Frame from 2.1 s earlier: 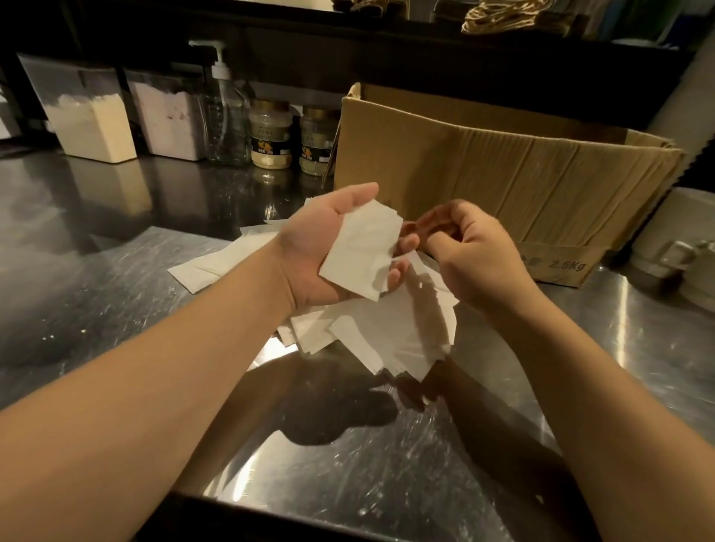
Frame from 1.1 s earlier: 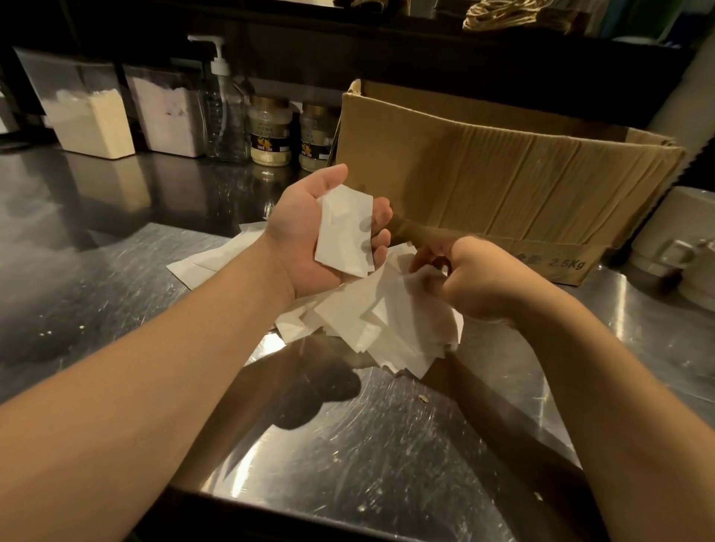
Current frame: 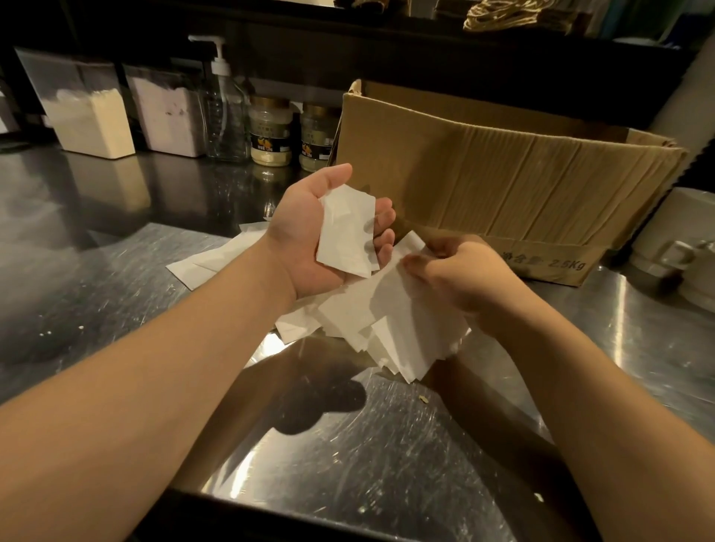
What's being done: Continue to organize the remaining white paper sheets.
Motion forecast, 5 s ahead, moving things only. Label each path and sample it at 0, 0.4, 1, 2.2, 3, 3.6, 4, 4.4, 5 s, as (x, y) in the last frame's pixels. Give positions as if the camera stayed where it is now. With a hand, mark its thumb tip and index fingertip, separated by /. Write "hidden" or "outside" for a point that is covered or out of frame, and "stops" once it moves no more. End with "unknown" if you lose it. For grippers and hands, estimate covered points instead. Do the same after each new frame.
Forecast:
stack of white paper sheets: (347, 230) (348, 232) (347, 232) (366, 280) (369, 276) (359, 232) (355, 232) (356, 233) (350, 230)
white paper sheet: (402, 285) (394, 293) (395, 283) (377, 273) (378, 268) (361, 232) (357, 232) (358, 233) (352, 230)
white paper sheet: hidden hidden hidden hidden hidden (384, 300) (378, 302) (385, 299) (407, 255)
left hand: (354, 174)/(393, 206) (357, 176)/(394, 207) (355, 177)/(391, 209) (410, 247)/(427, 245) (407, 253)/(424, 250) (382, 204)/(412, 214) (377, 202)/(406, 211) (378, 204)/(407, 214) (367, 193)/(392, 205)
right hand: (404, 258)/(406, 262) (386, 267)/(399, 265) (414, 251)/(418, 252) (399, 230)/(398, 213) (397, 232)/(397, 233) (435, 226)/(430, 227) (387, 287)/(407, 273) (398, 282)/(404, 279) (426, 236)/(415, 241)

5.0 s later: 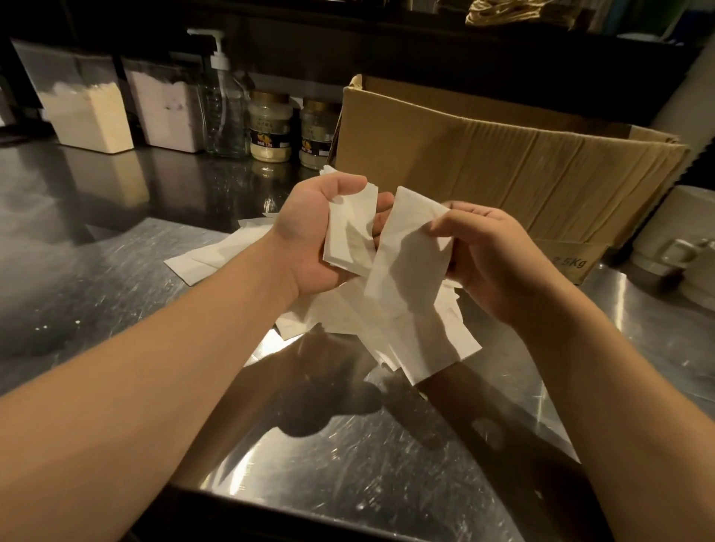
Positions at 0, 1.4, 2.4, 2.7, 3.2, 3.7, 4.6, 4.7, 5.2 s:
stack of white paper sheets: (350, 226) (362, 237) (354, 232) (352, 230) (352, 229) (350, 212) (353, 222) (352, 222) (346, 220)
white paper sheet: (408, 250) (370, 241) (359, 232) (357, 229) (357, 228) (355, 211) (357, 221) (357, 221) (350, 219)
white paper sheet: hidden hidden (403, 280) (415, 264) (415, 267) (400, 273) (395, 287) (395, 286) (404, 271)
left hand: (367, 188)/(392, 200) (381, 190)/(410, 218) (361, 181)/(391, 208) (359, 179)/(389, 204) (360, 177)/(389, 203) (344, 154)/(390, 179) (354, 170)/(392, 193) (353, 169)/(391, 194) (348, 169)/(383, 193)
right hand: (427, 231)/(415, 236) (435, 231)/(434, 233) (393, 279)/(400, 267) (428, 243)/(431, 234) (436, 233)/(438, 242) (422, 252)/(417, 252) (408, 261)/(413, 253) (407, 261)/(412, 256) (429, 245)/(421, 232)

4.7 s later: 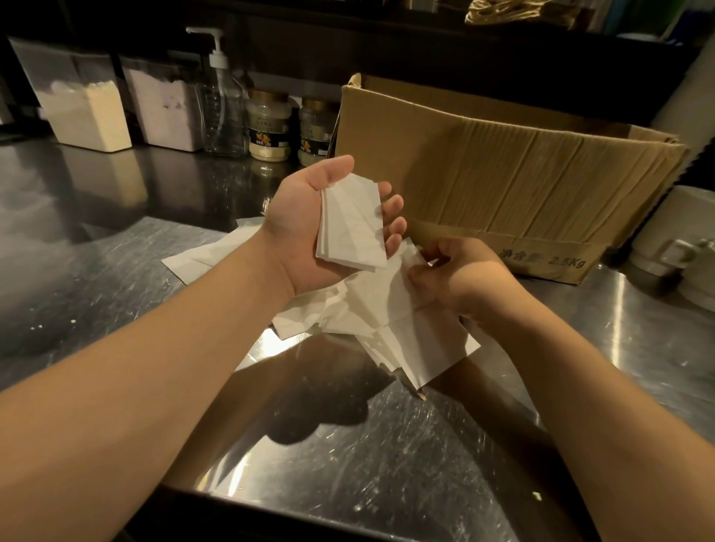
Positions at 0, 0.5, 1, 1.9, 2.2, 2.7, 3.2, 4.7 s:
stack of white paper sheets: (351, 221) (345, 219) (358, 239) (365, 250) (365, 248) (366, 251) (370, 265) (351, 241)
white paper sheet: (355, 220) (348, 218) (361, 236) (367, 250) (367, 248) (369, 251) hidden hidden
white paper sheet: (393, 286) (403, 270) (431, 275) (448, 273) (447, 266) (454, 271) (384, 259) (354, 237)
left hand: (352, 168)/(390, 193) (347, 167)/(382, 192) (378, 184)/(403, 213) (396, 209)/(412, 226) (395, 208)/(410, 223) (403, 212)/(406, 225) (400, 201)/(427, 224) (373, 187)/(398, 215)
right hand: (405, 261)/(410, 255) (428, 244)/(420, 231) (437, 232)/(426, 230) (443, 236)/(429, 219) (451, 214)/(441, 209) (448, 219)/(439, 201) (405, 212)/(400, 209) (364, 322)/(387, 292)

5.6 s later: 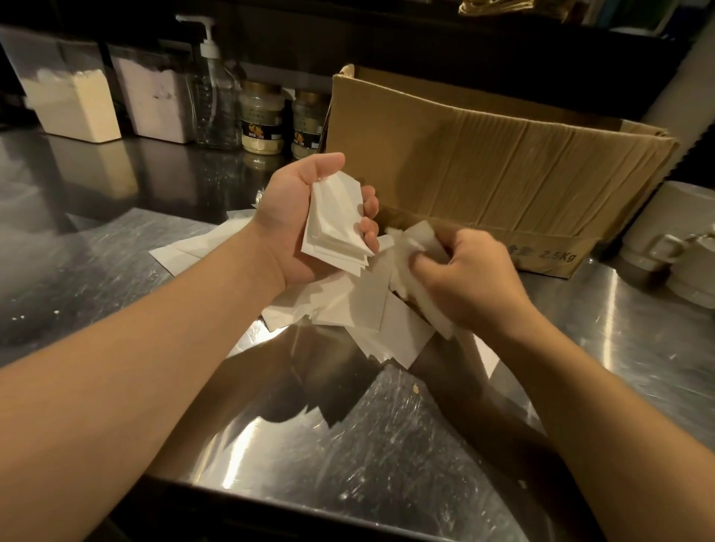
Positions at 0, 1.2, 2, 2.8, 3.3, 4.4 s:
stack of white paper sheets: (336, 224) (340, 225) (362, 250) (362, 240) (360, 228) (355, 219)
white paper sheet: (425, 274) (459, 193) (406, 246) (393, 236) (390, 222) (387, 213)
white paper sheet: hidden (428, 295) (428, 295) (449, 270) (428, 310) (457, 299)
left hand: (352, 167)/(379, 193) (356, 171)/(372, 195) (387, 215)/(400, 222) (374, 202)/(390, 208) (362, 188)/(389, 193) (353, 179)/(385, 184)
right hand: (411, 250)/(405, 245) (489, 179)/(478, 169) (445, 248)/(435, 243) (450, 267)/(448, 264) (428, 281)/(414, 276) (434, 268)/(425, 267)

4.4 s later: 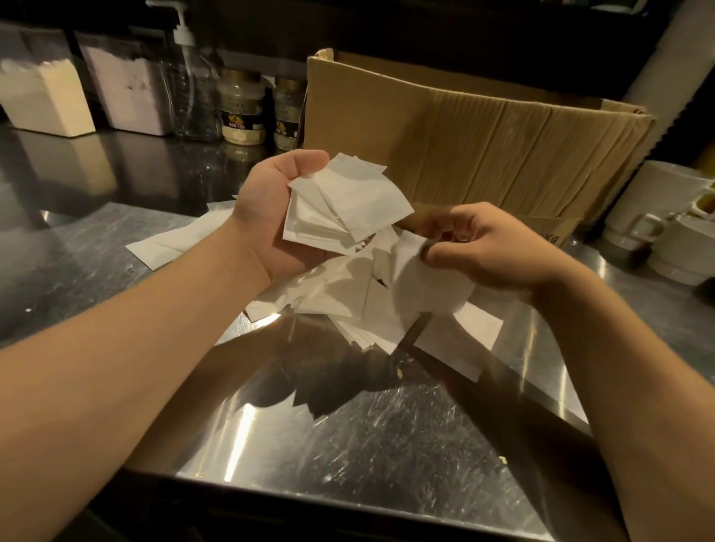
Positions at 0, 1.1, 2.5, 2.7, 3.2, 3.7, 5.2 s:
stack of white paper sheets: (335, 206) (345, 217) (355, 221) (354, 227) (343, 225) (370, 232) (368, 247)
white paper sheet: (366, 198) (372, 212) hidden hidden hidden hidden hidden
white paper sheet: (429, 277) (470, 350) (387, 225) (376, 229) (420, 222) (381, 220) (380, 241)
white paper sheet: (460, 340) (494, 358) (407, 276) (395, 281) (433, 290) (406, 279) hidden
left hand: (329, 164)/(364, 169) (343, 173)/(367, 177) (352, 209)/(380, 199) (356, 208)/(379, 204) (348, 159)/(388, 193) (354, 162)/(397, 197) (365, 191)/(389, 206)
right hand: (416, 252)/(406, 251) (446, 353)/(424, 321) (407, 213)/(403, 218) (394, 216)/(392, 215) (430, 201)/(405, 199) (405, 209)/(398, 209) (401, 217)/(403, 215)

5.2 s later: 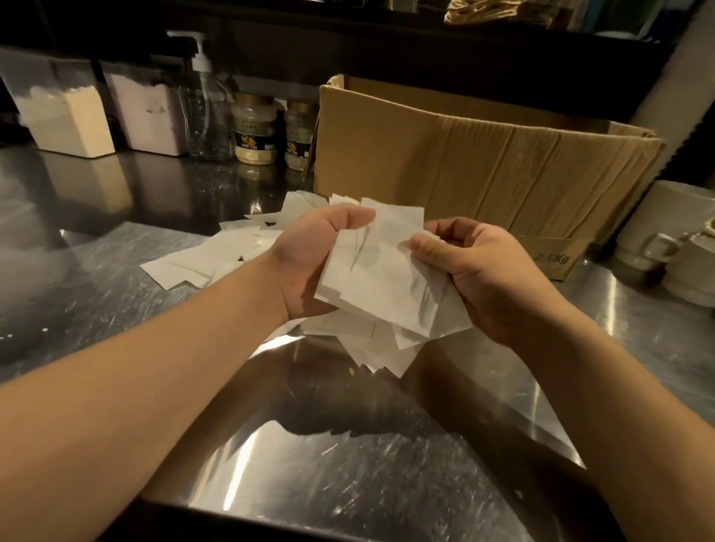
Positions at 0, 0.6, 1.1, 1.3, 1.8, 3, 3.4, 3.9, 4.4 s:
stack of white paper sheets: (378, 268) (377, 268) (364, 274) (364, 289) (378, 297) (361, 282) (370, 288) (375, 292) (380, 290)
white paper sheet: (391, 268) (388, 268) (398, 248) (390, 250) (391, 253) (426, 245) (404, 288) (397, 289) (393, 279)
left hand: (375, 213)/(398, 228) (382, 197)/(406, 225) (378, 203)/(411, 225) (376, 208)/(415, 229) (378, 205)/(416, 234) (378, 209)/(410, 233) (382, 218)/(413, 244) (387, 211)/(414, 242) (387, 205)/(416, 239)
right hand: (410, 240)/(412, 238) (397, 245)/(403, 242) (427, 214)/(420, 212) (423, 209)/(424, 210) (418, 219)/(433, 214) (458, 223)/(454, 212) (408, 265)/(394, 231) (385, 271)/(387, 232) (408, 242)/(407, 235)

